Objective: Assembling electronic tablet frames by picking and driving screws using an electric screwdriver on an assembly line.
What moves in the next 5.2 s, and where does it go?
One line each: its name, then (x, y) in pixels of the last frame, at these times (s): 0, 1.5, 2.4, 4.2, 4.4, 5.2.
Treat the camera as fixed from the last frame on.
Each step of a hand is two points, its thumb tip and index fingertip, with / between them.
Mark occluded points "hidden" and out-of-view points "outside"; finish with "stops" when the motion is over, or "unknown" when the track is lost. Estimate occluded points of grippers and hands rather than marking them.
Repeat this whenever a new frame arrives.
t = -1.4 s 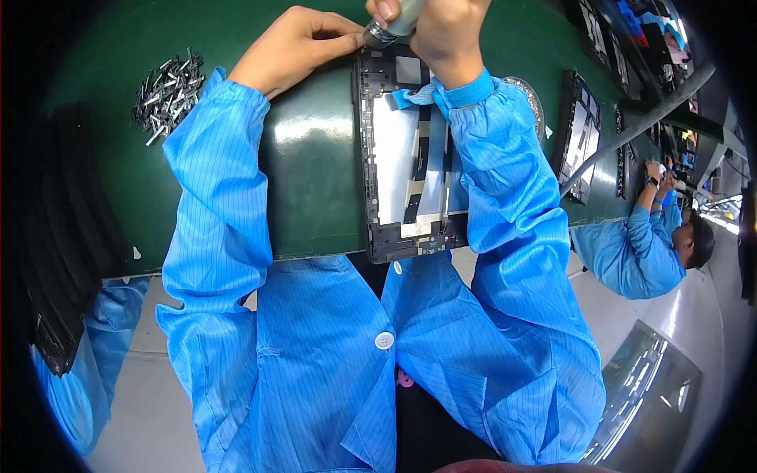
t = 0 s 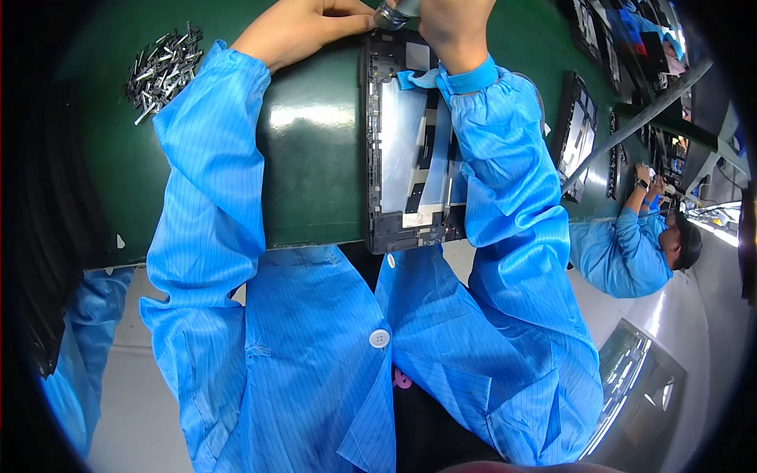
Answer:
pale green electric screwdriver: (400, 11) (605, 108) (555, 88) (566, 63) (551, 63) (558, 84)
black tablet frame with silver panel: (414, 148) outside hidden hidden hidden hidden
black tablet frame with silver panel: hidden hidden hidden (657, 46) (657, 46) outside
left hand: (365, 27)/(364, 29) outside outside outside outside (552, 5)/outside
right hand: outside (587, 78)/(593, 62) (548, 55)/(540, 40) (534, 46)/(528, 32) (516, 49)/(510, 38) (547, 67)/(555, 59)

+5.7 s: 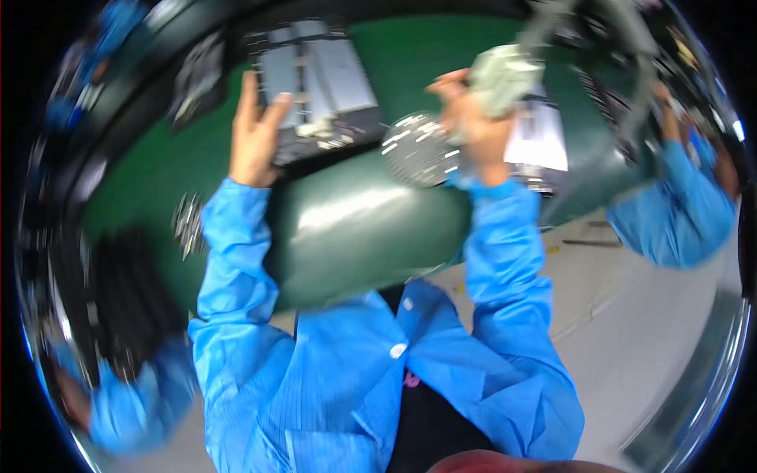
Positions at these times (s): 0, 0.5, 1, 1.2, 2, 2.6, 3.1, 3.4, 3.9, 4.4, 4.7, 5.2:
pale green electric screwdriver: (499, 80) (387, 84) (356, 68) (357, 63) (262, 142) (256, 168) (259, 172) (260, 175) (256, 162) (254, 164) (248, 140) (301, 102)
black tablet frame with silver panel: (315, 90) (329, 233) (329, 233) (329, 233) (329, 233) (329, 233) (329, 233) (329, 233) (329, 233) (329, 233) (329, 233) (323, 196)
small metal bracket: hidden hidden hidden hidden (255, 158) (288, 157) (284, 164) hidden hidden hidden hidden hidden
left hand: (291, 96)/(258, 76) (297, 248)/(273, 230) (201, 199)/(195, 197) (178, 189)/(173, 178) (247, 166)/(253, 155) (273, 170)/(278, 159) (276, 170)/(277, 165) (272, 172)/(276, 166) (274, 169)/(278, 161) (274, 170)/(279, 163) (250, 170)/(251, 163) (355, 270)/(335, 235)
right hand: (444, 90)/(438, 84) (341, 95)/(333, 88) (310, 89)/(302, 87) (311, 86)/(303, 80) (230, 116)/(227, 117) (220, 122)/(218, 125) (220, 126)/(221, 131) (222, 127)/(222, 131) (224, 126)/(225, 134) (220, 130)/(228, 143) (212, 132)/(221, 142) (263, 75)/(260, 61)

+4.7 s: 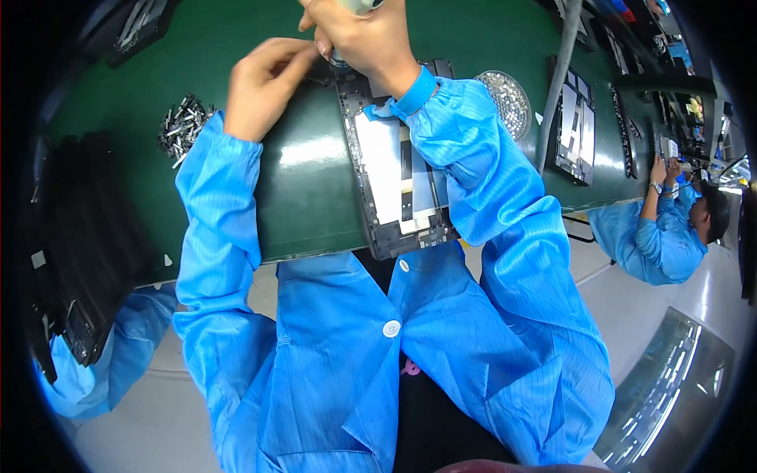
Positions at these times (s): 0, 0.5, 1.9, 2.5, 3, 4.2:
pale green electric screwdriver: (352, 18) (459, 10) (584, 92) (600, 73) (574, 76) (549, 85)
black tablet frame with silver panel: (400, 163) (397, 116) outside stops
black tablet frame with silver panel: hidden hidden (538, 2) (393, 130) (397, 139) (397, 139)
left hand: (314, 59)/(313, 53) (406, 208)/(403, 162) (542, 4)/outside (361, 157)/(331, 113) (301, 83)/(299, 72) (251, 43)/(246, 31)
right hand: outside/(310, 7) outside (563, 74)/(570, 66) (572, 53)/(570, 45) (555, 62)/(555, 48) (550, 53)/(536, 56)

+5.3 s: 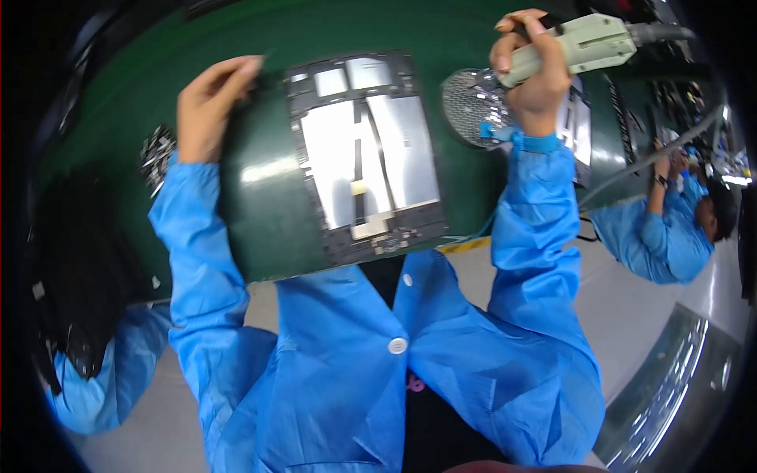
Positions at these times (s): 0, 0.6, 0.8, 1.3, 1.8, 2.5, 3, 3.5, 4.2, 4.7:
pale green electric screwdriver: (574, 50) (318, 25) (287, 37) (290, 41) (291, 43) (286, 48) (272, 44) outside (580, 91) (506, 75)
black tablet frame with silver panel: (364, 156) (364, 156) (364, 156) (364, 156) (364, 156) (364, 156) (364, 156) (339, 78) outside outside
round perforated screw tray: (478, 106) (478, 106) (478, 106) (478, 106) (478, 106) (478, 106) (478, 106) (478, 106) (478, 106) (443, 80)
small metal bracket: (263, 57) (303, 66) (298, 69) hidden hidden hidden hidden hidden hidden hidden
left hand: (247, 69)/(250, 58) (289, 72)/(290, 65) (288, 75)/(290, 64) (286, 73)/(290, 64) (287, 73)/(292, 65) (287, 73)/(289, 65) (264, 79)/(262, 68) (348, 159)/(332, 101) (416, 82)/(419, 5) (432, 116)/(453, 39)
right hand: (536, 28)/(508, 17) outside outside outside outside outside/(254, 12) outside/(240, 10) outside (544, 64)/(537, 45) (486, 33)/(473, 30)

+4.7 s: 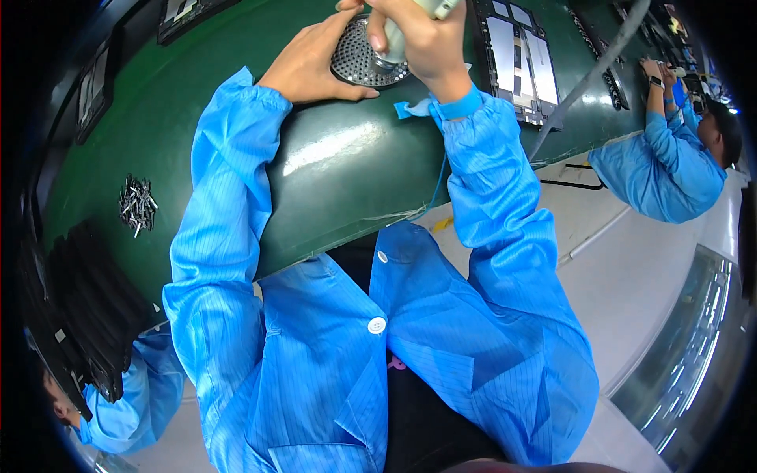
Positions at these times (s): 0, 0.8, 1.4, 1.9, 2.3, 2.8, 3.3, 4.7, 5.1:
pale green electric screwdriver: (408, 26) (375, 32) (392, 17) (400, 5) outside outside outside outside outside
left hand: (368, 91)/(366, 11) (240, 108)/(230, 109) (241, 109)/(237, 100) (242, 104)/(239, 94) (197, 127)/(191, 111) (115, 190)/(113, 193) outside (273, 176)/(236, 147) (277, 180)/(247, 158)
right hand: outside outside outside/(342, 4) outside outside outside outside outside outside

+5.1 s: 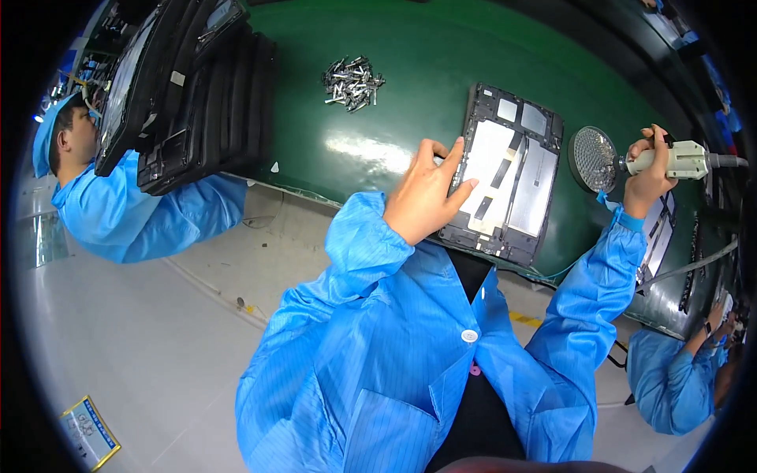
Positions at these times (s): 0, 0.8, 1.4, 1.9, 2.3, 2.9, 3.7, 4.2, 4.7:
pale green electric screwdriver: (674, 161) (674, 161) (552, 84) (526, 76) (513, 70) (532, 71) (507, 84) (500, 87) (496, 91)
small metal bracket: hidden (334, 101) (489, 89) (490, 93) (486, 92) (498, 106) hidden hidden hidden
left hand: (472, 181)/(460, 144) (336, 109)/(331, 104) (481, 81)/(478, 81) (479, 86)/(478, 80) (478, 89)/(483, 90) (489, 101)/(494, 104) (484, 98)/(488, 103) stops
right hand: (656, 132)/(652, 127) (651, 133)/(647, 122) (549, 39)/(543, 42) (522, 28)/(518, 36) (504, 22)/(499, 29) (522, 23)/(509, 35) (511, 32)/(499, 38) (510, 31)/(497, 43) (500, 29)/(493, 41)

